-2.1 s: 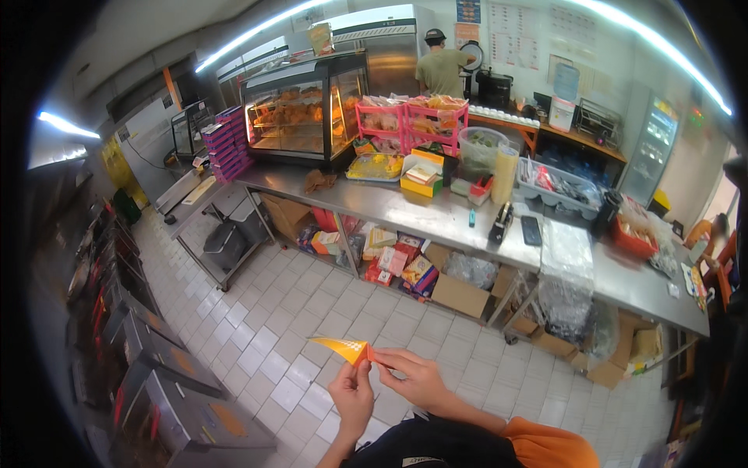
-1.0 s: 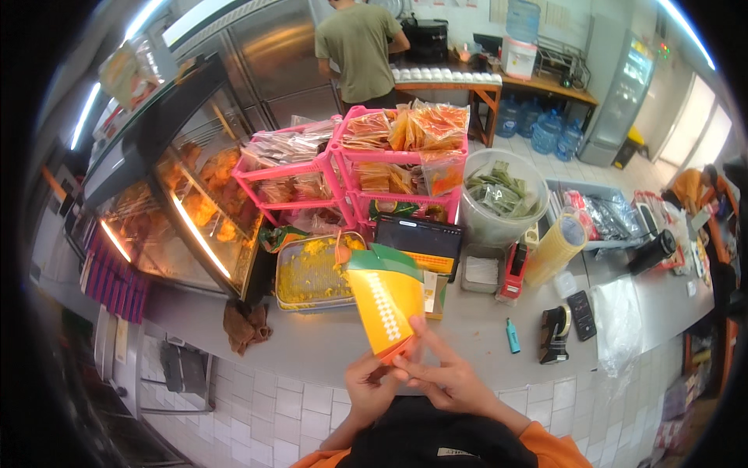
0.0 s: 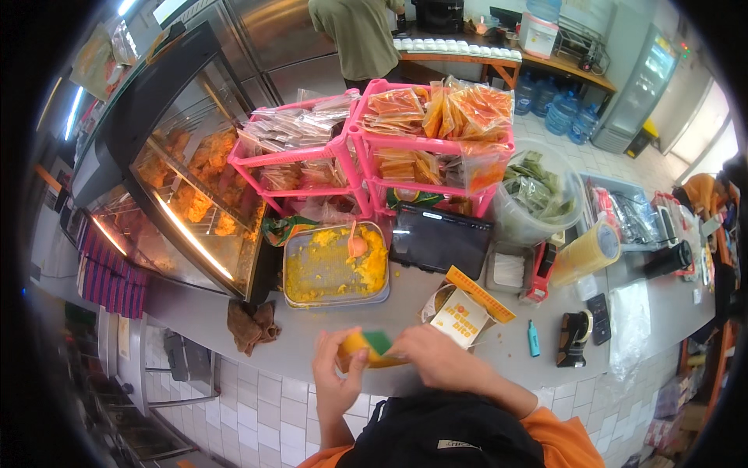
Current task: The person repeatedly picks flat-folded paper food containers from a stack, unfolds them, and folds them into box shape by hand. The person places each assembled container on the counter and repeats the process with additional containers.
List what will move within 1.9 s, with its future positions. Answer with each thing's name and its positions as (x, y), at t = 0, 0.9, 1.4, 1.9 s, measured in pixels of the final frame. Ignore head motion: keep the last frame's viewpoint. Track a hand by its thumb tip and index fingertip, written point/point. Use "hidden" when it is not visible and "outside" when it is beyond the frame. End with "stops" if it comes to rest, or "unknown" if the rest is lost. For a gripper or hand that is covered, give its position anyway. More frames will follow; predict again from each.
printed paper food container: (372, 349) (328, 389) (281, 362) (324, 400)
left hand: (360, 348)/(353, 345) (338, 401)/(324, 390) (297, 396)/(304, 357) (340, 374)/(315, 353)
right hand: (404, 362)/(389, 348) (334, 405)/(336, 387) (364, 379)/(326, 371) (376, 373)/(362, 359)

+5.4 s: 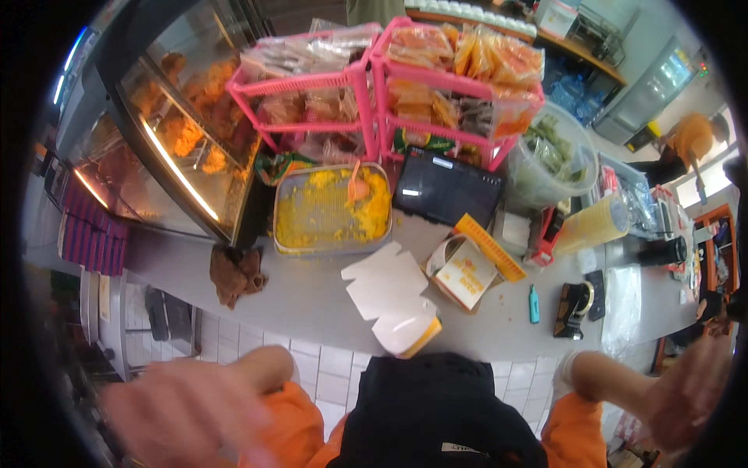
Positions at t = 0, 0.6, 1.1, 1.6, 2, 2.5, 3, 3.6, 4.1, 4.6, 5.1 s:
printed paper food container: (393, 300) (393, 300) (391, 303) (351, 319) (490, 343) outside outside outside hidden hidden hidden
left hand: outside/(164, 460) (326, 355)/(345, 326) (417, 361)/(414, 349) (356, 331)/(364, 310) (481, 415)/(505, 374) outside outside outside unknown

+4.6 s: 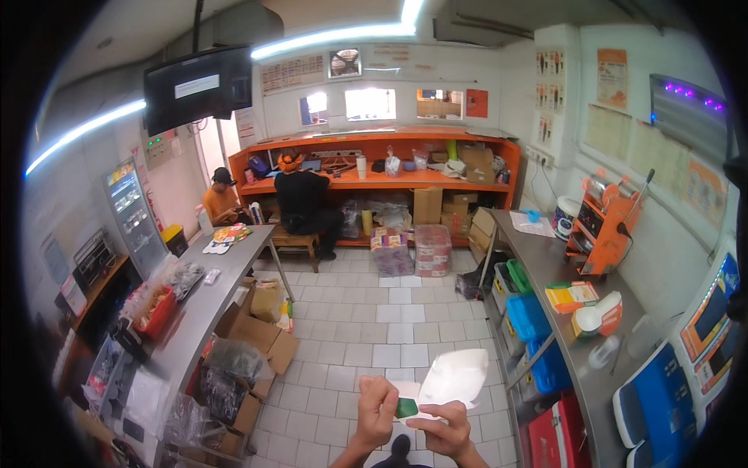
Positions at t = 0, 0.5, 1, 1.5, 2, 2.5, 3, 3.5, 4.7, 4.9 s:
printed paper food container: (438, 386) (464, 302) (448, 284) (430, 292) (441, 308) (496, 276) (579, 274) (594, 268) (591, 332) (592, 338)
left hand: (399, 393)/(395, 401) (432, 308)/(431, 315) (425, 279)/(425, 289) (412, 270)/(410, 273) (455, 314)/(447, 313) (516, 290)/(508, 286) (575, 268)/(574, 263) (593, 253)/(591, 258) (595, 314)/(592, 322) (594, 323)/(591, 326)
right hand: (421, 421)/(411, 421) (442, 328)/(439, 315) (430, 296)/(431, 286) (447, 296)/(445, 281) (468, 315)/(464, 304) (516, 295)/(516, 288) (601, 267)/(581, 266) (610, 267)/(609, 268) (593, 340)/(599, 341) (592, 345)/(598, 346)

